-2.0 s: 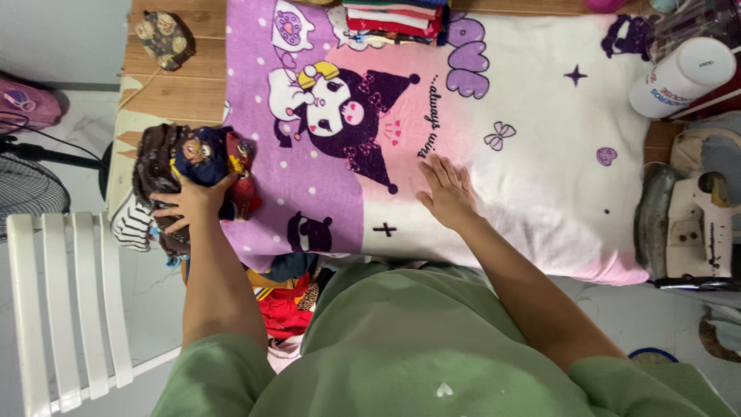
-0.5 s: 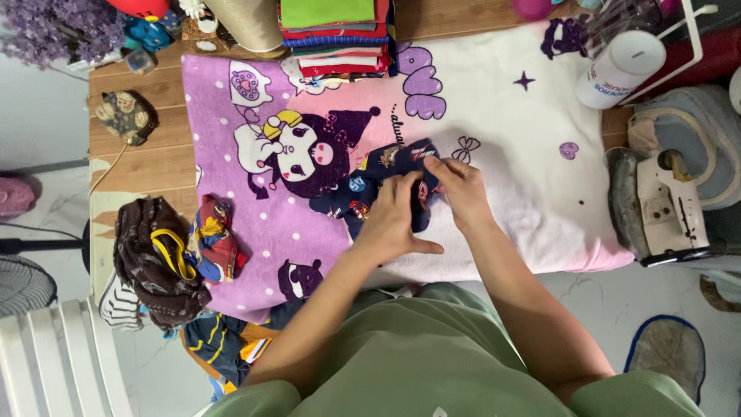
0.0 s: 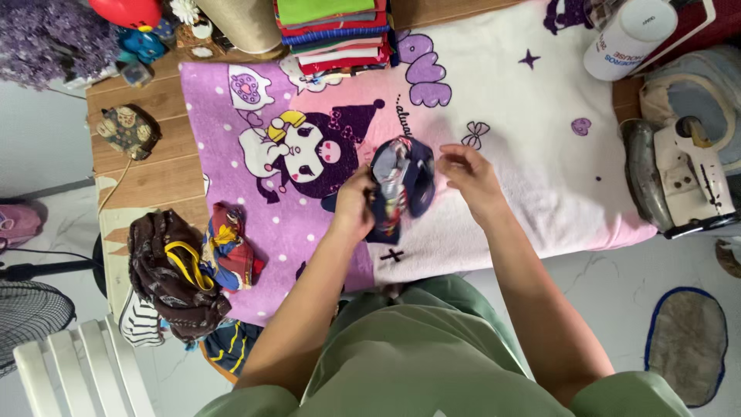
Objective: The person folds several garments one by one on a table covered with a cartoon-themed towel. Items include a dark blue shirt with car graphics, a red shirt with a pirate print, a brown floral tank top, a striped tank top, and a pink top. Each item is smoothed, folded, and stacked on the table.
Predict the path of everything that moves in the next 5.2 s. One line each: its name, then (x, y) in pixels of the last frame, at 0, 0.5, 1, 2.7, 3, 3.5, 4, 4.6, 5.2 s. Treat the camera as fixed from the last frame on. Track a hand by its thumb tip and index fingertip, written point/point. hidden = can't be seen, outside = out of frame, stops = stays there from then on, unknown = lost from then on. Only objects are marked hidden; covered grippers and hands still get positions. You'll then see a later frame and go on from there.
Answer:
dark blue shirt with car graphics: (397, 188) (411, 204) (410, 163) (397, 49) (377, 6) (398, 165) (401, 190) (402, 204) (403, 205)
left hand: (374, 175)/(387, 164) (371, 191)/(364, 175) (346, 213)/(347, 199) (167, 27)/(169, 42) (87, 24)/(84, 40) (308, 267)/(315, 263) (309, 264)/(302, 258) (301, 293)/(299, 290) (326, 155)/(318, 155)
right hand: (442, 164)/(442, 151) (442, 170)/(437, 171) (513, 110)/(497, 108) outside outside (516, 224)/(511, 216) (511, 236)/(522, 233) (519, 259)/(534, 256) (475, 125)/(484, 119)

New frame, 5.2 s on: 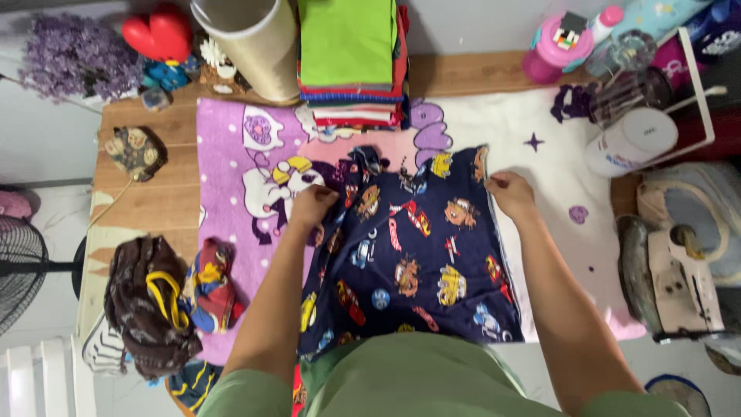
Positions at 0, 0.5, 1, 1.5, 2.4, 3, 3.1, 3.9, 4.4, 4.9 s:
dark blue shirt with car graphics: (408, 253) (407, 243) (405, 241) (397, 239) (397, 239) (397, 239) (397, 239) (399, 251) (397, 238) (393, 221)
left hand: (337, 196)/(330, 194) (307, 165)/(309, 172) (309, 161)/(306, 163) (334, 187)/(332, 175) (380, 254)/(369, 225) (317, 272)/(302, 249) (360, 281)/(355, 257) (320, 351)/(309, 354) (279, 300)/(297, 296) (312, 287)/(290, 281)
right hand: (485, 183)/(493, 178) (486, 152)/(497, 156) (488, 157)/(494, 160) (447, 170)/(454, 161) (391, 253)/(397, 225) (469, 254)/(482, 231) (427, 278)/(428, 251) (504, 312)/(526, 314) (531, 278)/(520, 262) (494, 258)/(509, 258)

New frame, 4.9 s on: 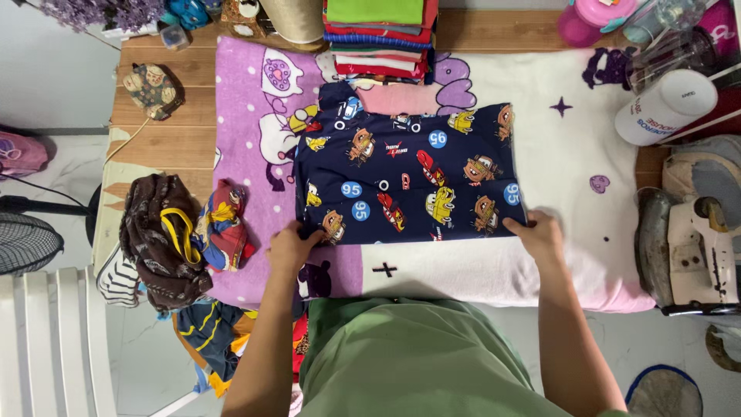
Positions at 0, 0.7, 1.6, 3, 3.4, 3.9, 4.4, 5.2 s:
dark blue shirt with car graphics: (408, 177) (403, 191) (407, 187) (410, 193) (410, 193) (410, 193) (407, 193) (403, 195)
left hand: (322, 235)/(301, 228) (319, 207)/(299, 202) (314, 200)/(306, 183) (379, 228)/(375, 203) (375, 226)/(367, 198) (331, 193)/(312, 171) (342, 128)/(320, 115) (319, 128)/(309, 118)
right hand: (506, 224)/(521, 225) (483, 218)/(487, 216) (366, 198)/(368, 183) (441, 222)/(448, 210) (424, 230)/(435, 198) (499, 197)/(518, 176) (444, 161)/(446, 155) (483, 147)/(480, 122)

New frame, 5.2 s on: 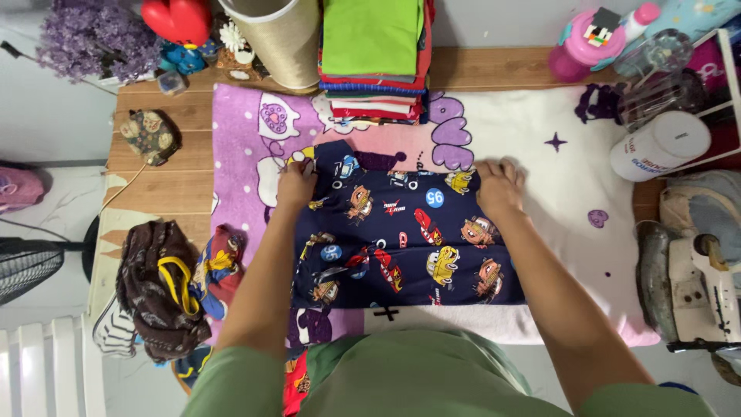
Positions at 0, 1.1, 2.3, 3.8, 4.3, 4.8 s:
dark blue shirt with car graphics: (403, 237) (395, 232) (408, 240) (410, 260) stops
left hand: (317, 173)/(307, 163) (330, 171)/(332, 152) (327, 174)/(325, 159) (335, 256)/(332, 243) (356, 257)/(347, 226) (396, 256)/(390, 227)
right hand: (480, 188)/(475, 164) (355, 169)/(348, 152) (475, 194)/(474, 174) (359, 256)/(357, 239) (477, 229)/(491, 203) (411, 256)/(416, 226)

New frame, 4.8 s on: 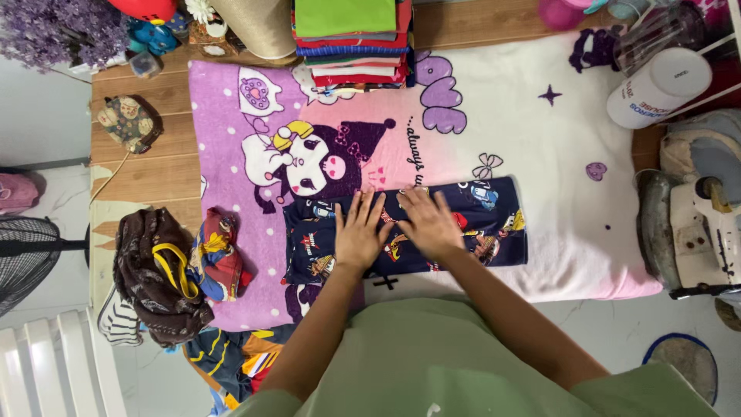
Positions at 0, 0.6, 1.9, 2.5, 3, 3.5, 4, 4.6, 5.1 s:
dark blue shirt with car graphics: (405, 232) (406, 228) (448, 223) (478, 221) (481, 218) (413, 216) (404, 213) (408, 212) outside
left hand: (388, 224)/(380, 195) (307, 227)/(275, 218) (392, 229)/(370, 219) (433, 204)/(449, 174) (451, 206)/(444, 189) (381, 226)/(371, 208) (392, 198)/(377, 171) (390, 217)/(377, 211) (317, 33)/(306, 19)
right hand: (404, 223)/(407, 192) (446, 202)/(452, 186) (437, 218)/(452, 206) (486, 225)/(480, 208) (497, 209)/(512, 210) (413, 182)/(422, 165) (413, 191)/(428, 165) (427, 211)/(441, 211) (409, 0)/outside

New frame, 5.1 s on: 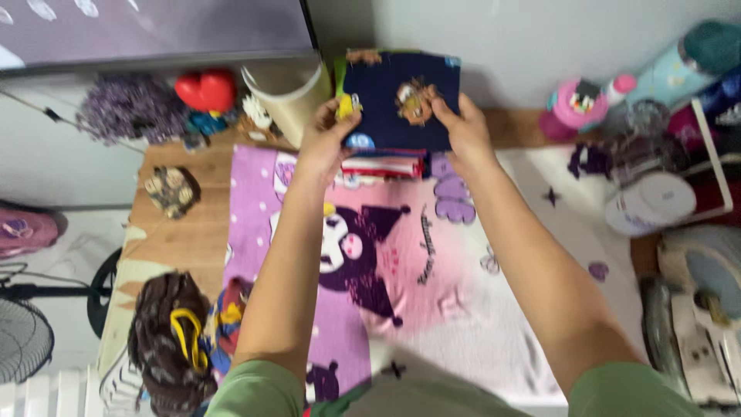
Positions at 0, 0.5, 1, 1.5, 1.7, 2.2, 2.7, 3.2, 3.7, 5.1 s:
dark blue shirt with car graphics: (399, 101) (369, 92) (376, 109) stops
red tank top with blue trim: (227, 319) (227, 319) (227, 319) (227, 319) (227, 319) (227, 319) (229, 314) (414, 368) (425, 368) (453, 287)
left hand: (355, 127)/(346, 114) (325, 121)/(308, 103) (375, 87)/(368, 57) (377, 105)/(367, 72) (405, 208)/(406, 177) (381, 303)/(382, 279) (227, 336)/(219, 324) (394, 336)/(383, 330) (418, 339)/(415, 325) (502, 212)/(499, 198)
right hand: (435, 111)/(433, 103) (399, 89)/(408, 75) (378, 80)/(382, 50) (412, 140)/(430, 114) (425, 264)/(434, 239) (425, 300)/(430, 273) (426, 308)/(430, 278) (407, 318)/(398, 292) (427, 322)/(433, 303) (535, 347)/(542, 341)

